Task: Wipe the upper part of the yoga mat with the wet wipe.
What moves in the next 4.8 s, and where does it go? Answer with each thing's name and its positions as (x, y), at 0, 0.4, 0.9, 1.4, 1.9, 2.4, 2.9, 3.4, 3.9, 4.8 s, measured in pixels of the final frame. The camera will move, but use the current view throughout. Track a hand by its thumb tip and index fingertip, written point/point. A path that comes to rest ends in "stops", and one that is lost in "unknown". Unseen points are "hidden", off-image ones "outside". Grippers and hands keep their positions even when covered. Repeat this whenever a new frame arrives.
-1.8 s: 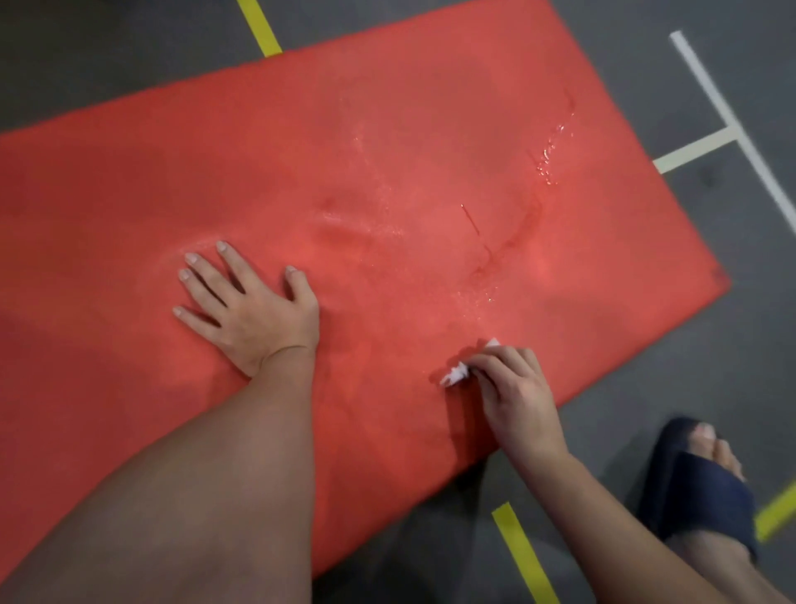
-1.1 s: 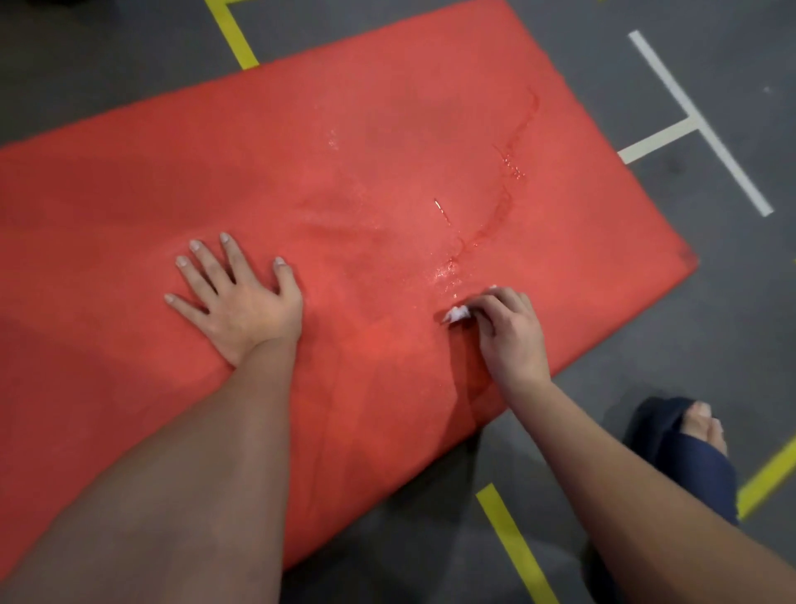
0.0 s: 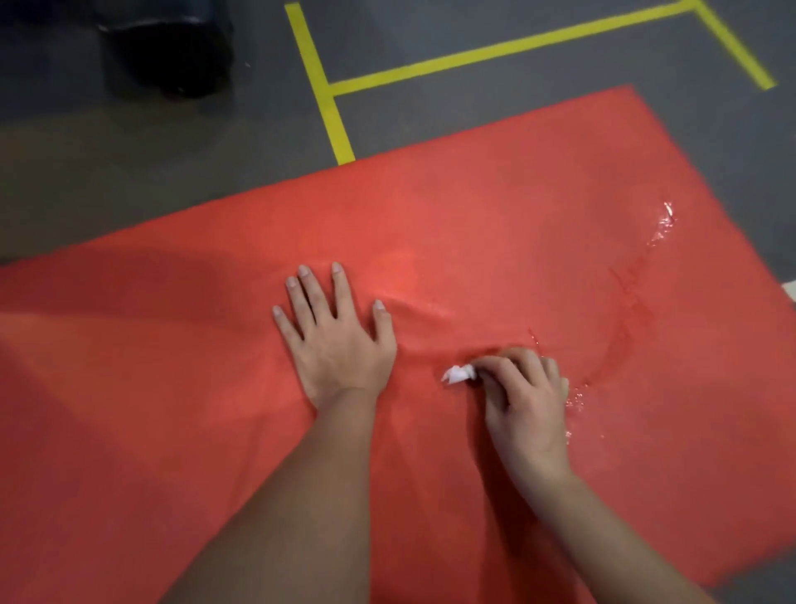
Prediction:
crumpled white wet wipe: (466, 372) (409, 279) (382, 225) (401, 170) (432, 252) (473, 338) (475, 341) (505, 398) (535, 447) outside
left hand: (373, 306)/(328, 267) (374, 301)/(327, 263) (374, 303)/(329, 262) (375, 303)/(329, 260) (371, 298)/(326, 257) (376, 285)/(327, 252) (432, 421)/(392, 372) (428, 423)/(387, 374) stops
right hand: (485, 373)/(473, 367) (431, 273)/(427, 277) (413, 221)/(412, 226) (429, 168)/(427, 171) (451, 243)/(445, 249) (494, 335)/(486, 334) (499, 339)/(490, 335) (524, 393)/(525, 397) (557, 445)/(562, 453) (680, 601)/(662, 593)

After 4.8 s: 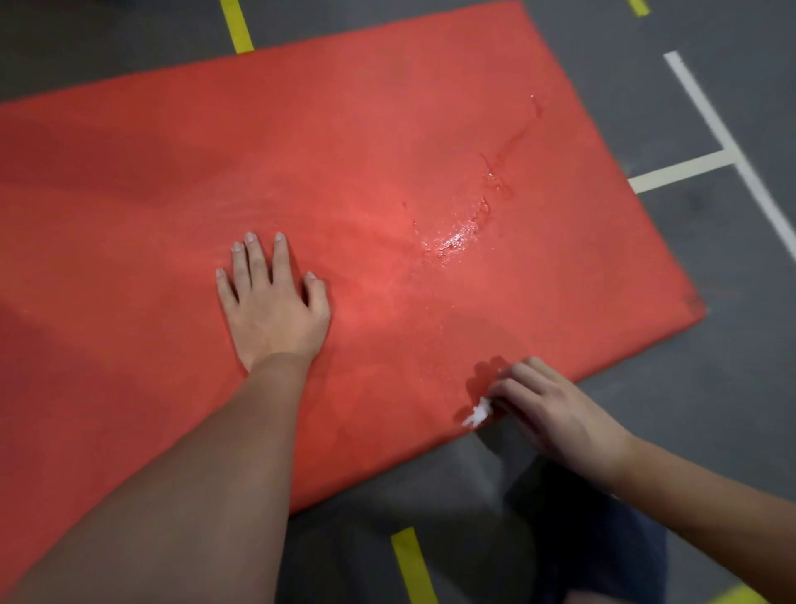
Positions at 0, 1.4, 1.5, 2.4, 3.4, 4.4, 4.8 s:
crumpled white wet wipe: (481, 411) (383, 180) (379, 180) (355, 133) (319, 46) (380, 137) (431, 245)
left hand: (307, 276)/(268, 235) (307, 278)/(270, 236) (307, 281)/(271, 243) (272, 190)/(253, 209) (278, 185)/(256, 206) (273, 175)/(249, 202) (281, 169)/(248, 198)
right hand: (500, 398)/(491, 399) (404, 186)/(396, 184) (402, 186)/(394, 184) (371, 125)/(369, 129) (335, 38)/(332, 44) (397, 130)/(396, 132) (453, 240)/(446, 237)

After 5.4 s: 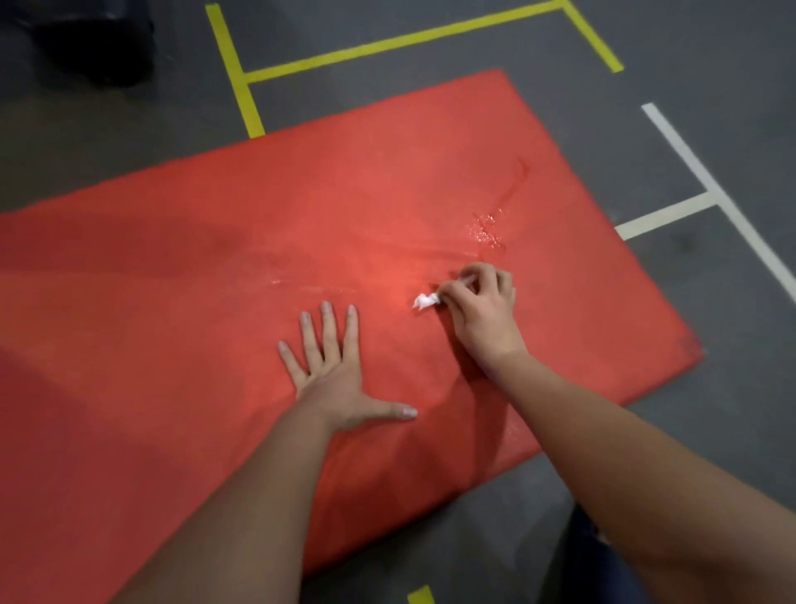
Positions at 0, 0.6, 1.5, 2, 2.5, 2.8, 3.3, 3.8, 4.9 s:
crumpled white wet wipe: (432, 299) (449, 322) (529, 438) (502, 384) (483, 317) (434, 254) (386, 183) (340, 108) (394, 132)
left hand: (419, 410)/(344, 305) (425, 413)/(351, 304) (429, 419)/(358, 306) (426, 412)/(353, 302) (367, 273)/(331, 246) (358, 270)/(324, 235) stops
right hand: (449, 297)/(447, 298) (468, 320)/(467, 325) (554, 433)/(548, 428) (526, 380)/(520, 374) (498, 316)/(490, 317) (458, 253)/(456, 250) (410, 180)/(408, 181) (361, 101)/(359, 106) (403, 142)/(401, 140)

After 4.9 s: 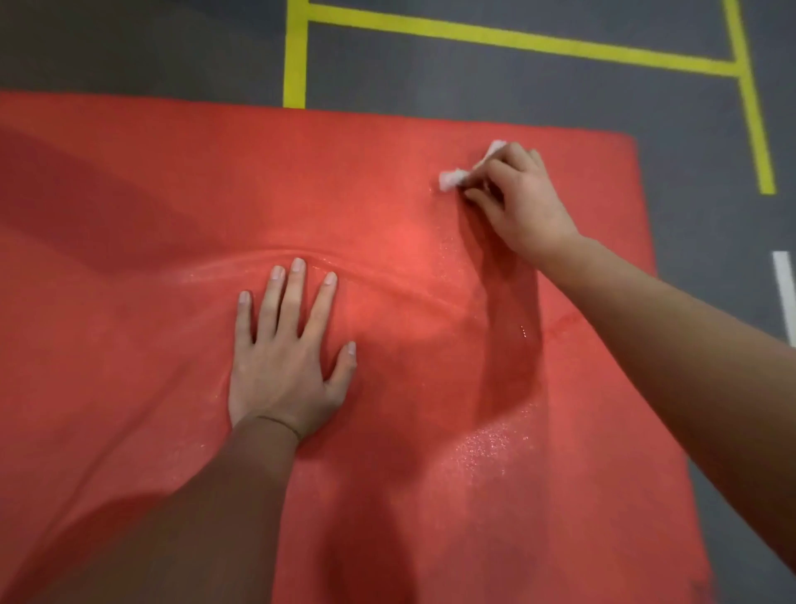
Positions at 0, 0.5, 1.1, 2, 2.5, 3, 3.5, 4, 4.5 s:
crumpled white wet wipe: (468, 173) (442, 139) (461, 242) (482, 403) (503, 527) outside (529, 510) (524, 411) (506, 323)
left hand: (345, 343)/(321, 276) (344, 340)/(321, 273) (344, 341)/(319, 273) (369, 346)/(327, 273) (367, 541)/(298, 463) (352, 556)/(290, 428) (359, 552)/(292, 442) (360, 323)/(329, 264) (358, 320)/(326, 255)
right hand: (474, 193)/(472, 186) (450, 144)/(456, 142) (476, 244)/(469, 247) (506, 418)/(490, 416) (519, 539)/(511, 541) outside (554, 525)/(543, 522) (543, 423)/(537, 426) (530, 329)/(523, 325)

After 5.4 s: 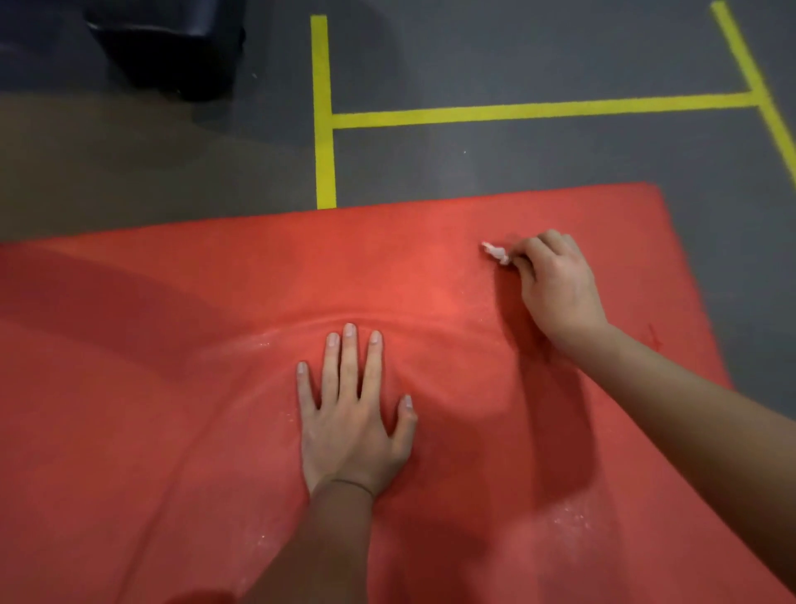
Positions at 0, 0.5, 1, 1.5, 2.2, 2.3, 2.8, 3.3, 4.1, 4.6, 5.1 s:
crumpled white wet wipe: (500, 254) (536, 231) (577, 347) (621, 470) (651, 600) outside outside (650, 437) (555, 192) (593, 218) (627, 295)
left hand: (400, 400)/(367, 337) (400, 399)/(367, 336) (401, 397)/(367, 335) (406, 395)/(368, 335) (445, 412)/(374, 329) (445, 411)/(373, 330) (487, 402)/(456, 339) (480, 395)/(451, 332) (478, 393)/(451, 328) stops
right hand: (523, 258)/(520, 261) (559, 239)/(553, 239) (600, 355)/(589, 351) (639, 482)/(627, 473) outside outside outside (681, 437)/(673, 435) (578, 195)/(567, 197) (615, 222)/(608, 222) (653, 309)/(643, 309)

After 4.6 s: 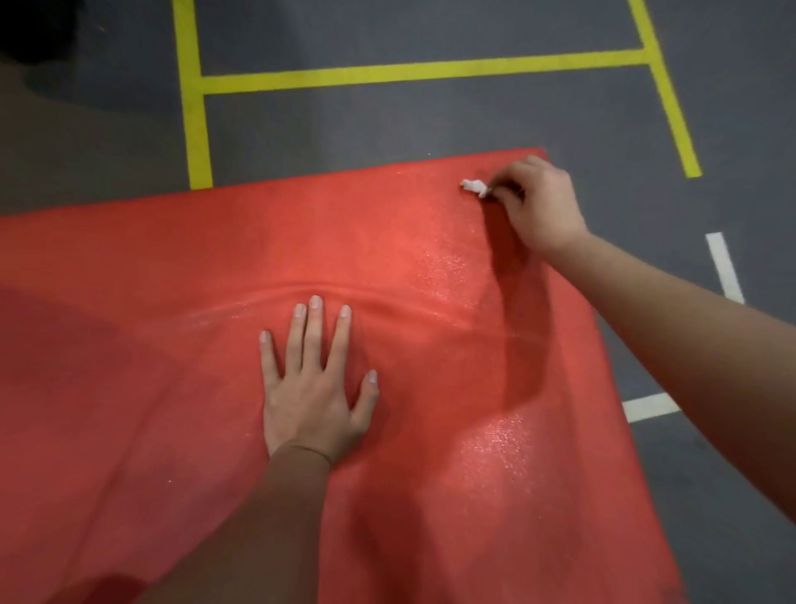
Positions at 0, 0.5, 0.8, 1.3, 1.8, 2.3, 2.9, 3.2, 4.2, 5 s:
crumpled white wet wipe: (478, 188) (510, 265) (546, 362) (588, 502) (634, 563) (585, 394) (538, 239) (492, 139) (445, 445) outside
left hand: (366, 371)/(336, 309) (364, 369)/(336, 309) (368, 368)/(339, 307) (376, 376)/(351, 321) (402, 407)/(386, 351) (408, 349)/(383, 289) (403, 342)/(380, 280) (404, 342)/(381, 281) (353, 397)/(353, 348) outside
right hand: (497, 192)/(493, 191) (532, 277)/(525, 277) (571, 374)/(563, 371) (608, 517)/(602, 518) (664, 576)/(649, 567) (614, 398)/(597, 390) (565, 242)/(552, 243) (520, 134)/(511, 139) (458, 456)/(472, 449) outside

